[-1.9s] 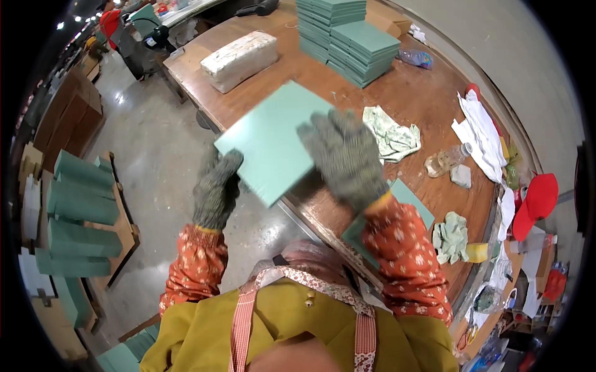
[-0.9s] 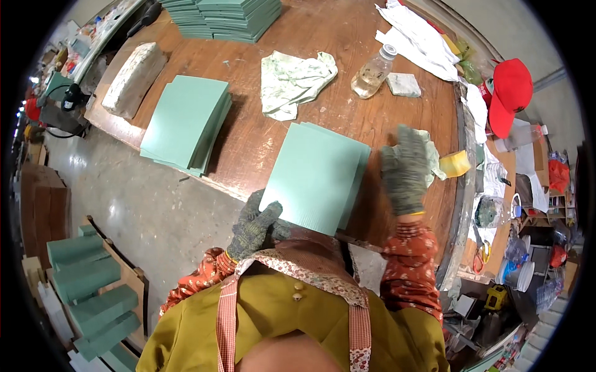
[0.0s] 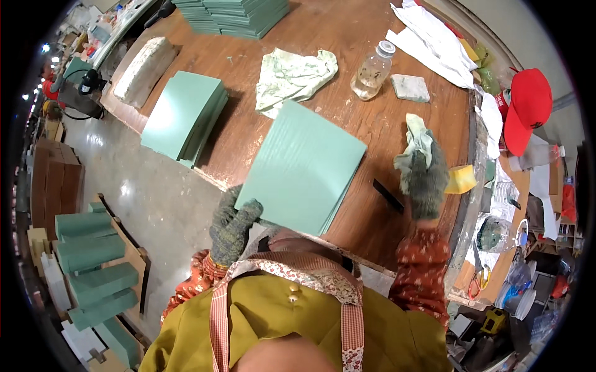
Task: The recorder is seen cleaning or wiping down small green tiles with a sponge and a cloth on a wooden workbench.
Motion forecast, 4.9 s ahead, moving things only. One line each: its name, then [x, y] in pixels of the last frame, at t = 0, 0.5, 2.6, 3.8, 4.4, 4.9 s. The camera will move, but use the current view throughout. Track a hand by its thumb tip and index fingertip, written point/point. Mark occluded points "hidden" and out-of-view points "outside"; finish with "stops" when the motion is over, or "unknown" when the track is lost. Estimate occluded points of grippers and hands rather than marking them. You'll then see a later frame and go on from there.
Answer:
green tile: [302, 168] [285, 157] [311, 182] [295, 190] [294, 188] [300, 191]
crumpled pale green cloth: [415, 149] [400, 162] [414, 170] [314, 160] [307, 141] [318, 134]
clear bottle with white cap: [372, 72] [372, 72] [392, 114] [362, 79] stops
left hand: [256, 206]/[254, 186] [236, 185]/[237, 173] [376, 119]/[390, 95] [292, 145]/[286, 140] [297, 146]/[288, 140] [295, 139]/[287, 136]
right hand: [418, 152]/[424, 136] [391, 170]/[407, 153] [413, 180]/[420, 162] [324, 191]/[317, 164] [324, 164]/[323, 138] [320, 164]/[314, 138]

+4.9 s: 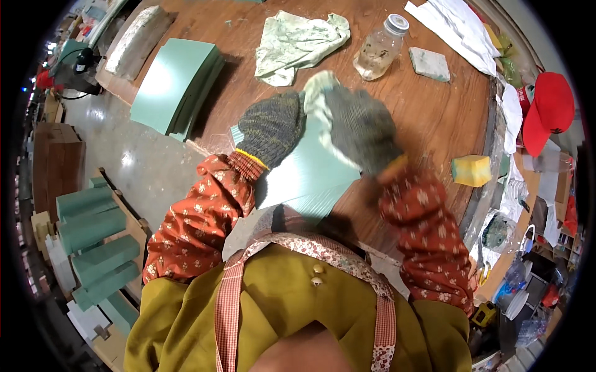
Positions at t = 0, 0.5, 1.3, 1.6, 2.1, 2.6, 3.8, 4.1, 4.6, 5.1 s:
green tile: [298, 169] [306, 149] [309, 146] [284, 149] [299, 174] [308, 173] [311, 159] [306, 151] [309, 154] [316, 163]
crumpled pale green cloth: [320, 104] [283, 176] [290, 169] [398, 160] [399, 171] [345, 106] [375, 165] [419, 93] stops
flat black blade: [395, 177] [395, 177] [395, 177] [395, 177] [395, 177] [395, 177] [395, 177] [395, 177] [351, 221] [371, 176]
left hand: [294, 109]/[285, 105] [310, 100]/[294, 98] [311, 99]/[291, 96] [273, 93]/[260, 96] [250, 139]/[247, 117] [287, 141]/[288, 118] [258, 126]/[252, 111] [248, 148]/[240, 127] [305, 128]/[279, 87] [306, 133]/[282, 96]
right hand: [322, 138]/[317, 108] [276, 213]/[270, 187] [301, 194]/[308, 180] [385, 181]/[403, 155] [404, 178]/[415, 160] [331, 143]/[338, 127] [368, 174]/[383, 148] [429, 126]/[462, 109] [358, 243]/[363, 223] [381, 192]/[386, 171]

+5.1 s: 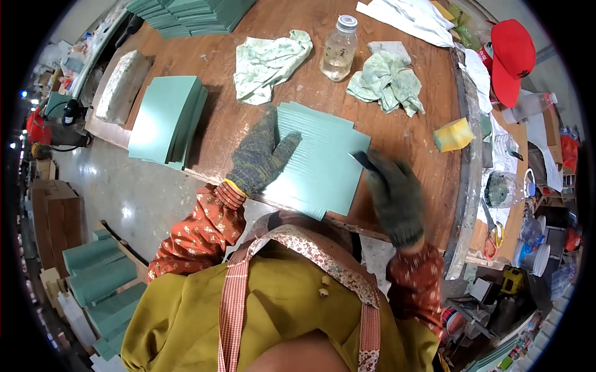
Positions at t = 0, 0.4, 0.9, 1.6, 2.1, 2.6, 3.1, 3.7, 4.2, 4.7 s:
green tile: [312, 163] [311, 165] [313, 165] [309, 162] [292, 137] [292, 156] [288, 144] [299, 131] [310, 139] [290, 167]
crumpled pale green cloth: [386, 83] [386, 83] [386, 83] [386, 83] [386, 83] [386, 83] [386, 83] [404, 72] [366, 89] [358, 113]
flat black blade: [363, 161] [312, 117] hidden hidden [389, 149] hidden hidden [406, 148] stops
left hand: [298, 139]/[271, 111] [290, 138]/[268, 111] [286, 135]/[267, 114] [283, 112]/[275, 99] [245, 151]/[234, 129] [255, 168]/[255, 152] [259, 162]/[265, 141] [278, 166]/[271, 145] [284, 178]/[278, 156] [288, 174]/[285, 146]
right hand: [377, 176]/[377, 156] [326, 129]/[322, 119] [330, 112]/[321, 104] [342, 192]/[351, 171] [355, 155]/[359, 137] [342, 143]/[344, 128] [389, 131]/[405, 104] [411, 90]/[420, 73] [376, 96]/[383, 92] [403, 126]/[419, 92]

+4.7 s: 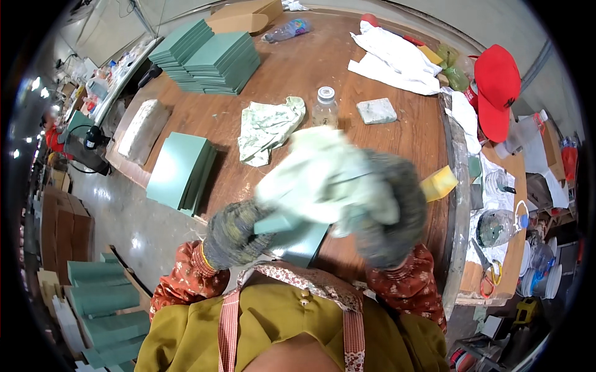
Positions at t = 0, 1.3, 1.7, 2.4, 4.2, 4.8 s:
green tile: [277, 222] [290, 212] [274, 186] [267, 184] [292, 219] [297, 218]
crumpled pale green cloth: [324, 181] [298, 159] [310, 172] [364, 179] [386, 198] [386, 198]
flat black blade: [388, 203] [388, 203] hidden hidden [368, 244] hidden
left hand: [275, 228]/[273, 206] [267, 191]/[262, 198] [245, 190]/[251, 181] [236, 203]/[237, 186] [278, 240]/[277, 207] [288, 238]/[279, 206]
right hand: [360, 190]/[375, 159] [312, 170]/[316, 152] [323, 192]/[326, 172] [369, 180]/[390, 159] [369, 259]/[386, 235] [357, 279]/[357, 266]

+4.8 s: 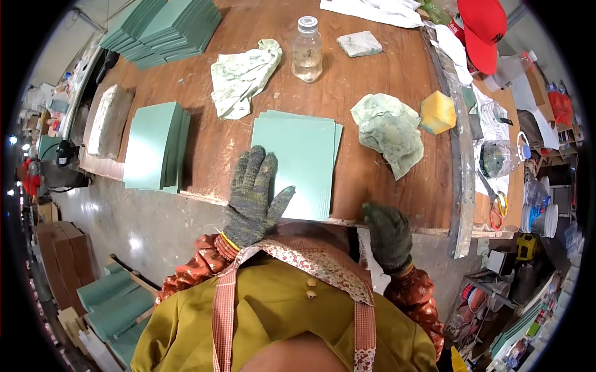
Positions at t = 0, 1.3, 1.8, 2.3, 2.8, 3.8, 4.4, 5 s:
green tile: [292, 167] [285, 168] [289, 167] [293, 167] [295, 167] [323, 148] stops
crumpled pale green cloth: [388, 131] [388, 131] [388, 131] [388, 131] [388, 131] [381, 134] [371, 137] [374, 141]
clear bottle with white cap: [307, 50] [307, 50] [307, 50] [307, 50] [307, 50] [300, 50] [328, 125] [315, 49]
flat black blade: hidden [322, 150] [313, 135] [334, 142] [319, 120] [351, 67] stops
left hand: [288, 192]/[270, 159] [289, 194]/[274, 160] [291, 193]/[274, 158] [288, 193]/[271, 160] [286, 192]/[271, 159] [316, 61]/[292, 45] [306, 118]/[314, 98] [324, 66]/[314, 48]
right hand: [369, 222]/[367, 208] [325, 162]/[322, 144] [317, 156]/[318, 136] [342, 157]/[347, 147] [328, 129]/[329, 119] [390, 155]/[387, 138] [366, 163]/[373, 147] [374, 159]/[380, 139]

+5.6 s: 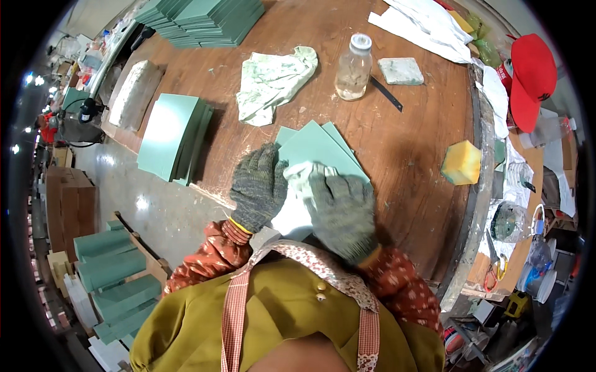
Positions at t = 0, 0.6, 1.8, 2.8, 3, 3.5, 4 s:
green tile: [312, 177] [295, 179] [260, 193] [246, 180] [229, 161] [241, 147] [159, 138]
crumpled pale green cloth: [300, 193] [309, 156] [302, 127] [291, 134] [273, 158] [305, 118] [337, 152]
left hand: [279, 165]/[274, 146] [282, 162]/[275, 148] [259, 202]/[260, 190] [208, 199]/[219, 180] [196, 176]/[209, 162] [209, 156]/[222, 144] [138, 155]/[143, 149]
right hand: [320, 201]/[323, 178] [325, 169]/[330, 152] [319, 147]/[331, 125] [319, 155]/[320, 134] [310, 172]/[303, 157] [322, 147]/[315, 124] [354, 170]/[362, 150]

